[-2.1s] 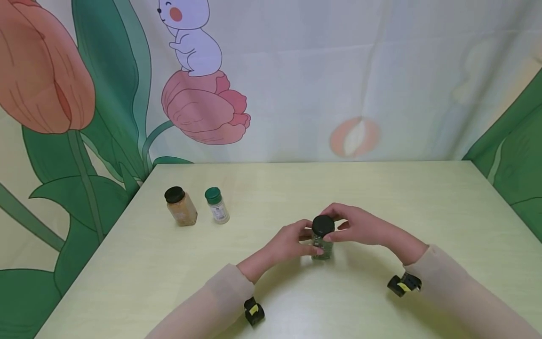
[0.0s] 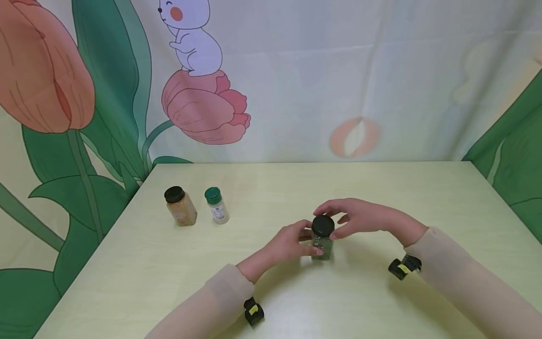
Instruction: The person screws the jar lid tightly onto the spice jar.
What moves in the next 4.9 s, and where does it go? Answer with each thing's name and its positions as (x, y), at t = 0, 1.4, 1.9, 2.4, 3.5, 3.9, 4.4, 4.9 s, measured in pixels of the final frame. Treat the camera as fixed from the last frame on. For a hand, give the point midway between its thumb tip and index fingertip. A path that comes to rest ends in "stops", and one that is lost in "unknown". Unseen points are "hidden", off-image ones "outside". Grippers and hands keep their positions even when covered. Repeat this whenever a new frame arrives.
jar of green herbs: (322, 246) (322, 246) (321, 246) (322, 245) (316, 241) (313, 238) (305, 233) (299, 230)
black lid of the herb jar: (323, 224) (322, 224) (322, 224) (322, 223) (317, 220) (313, 218) (305, 213) (299, 210)
left hand: (309, 233) (309, 233) (308, 234) (309, 234) (305, 229) (301, 226) (295, 221) (289, 218)
right hand: (310, 220) (309, 222) (309, 222) (310, 220) (326, 233) (329, 238) (331, 241) (331, 243)

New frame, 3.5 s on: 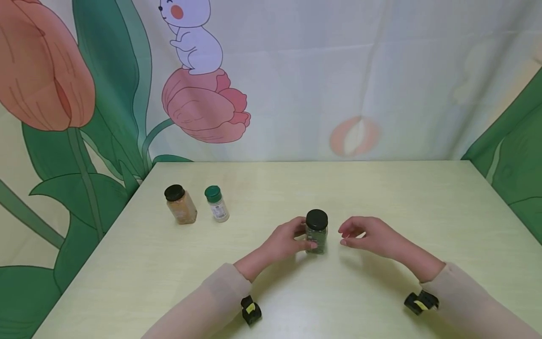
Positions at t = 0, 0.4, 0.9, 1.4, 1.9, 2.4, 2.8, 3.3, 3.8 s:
jar of green herbs: (316, 239) (312, 236) (305, 231) (299, 228) (293, 225) (286, 220) (281, 217) (274, 214) (269, 212)
black lid of the herb jar: (317, 218) (312, 216) (305, 212) (299, 208) (293, 205) (285, 201) (280, 198) (273, 196) (268, 194)
left hand: (305, 227) (301, 224) (294, 219) (289, 216) (284, 215) (277, 209) (271, 206) (265, 204) (261, 202)
right hand: (326, 231) (329, 237) stops

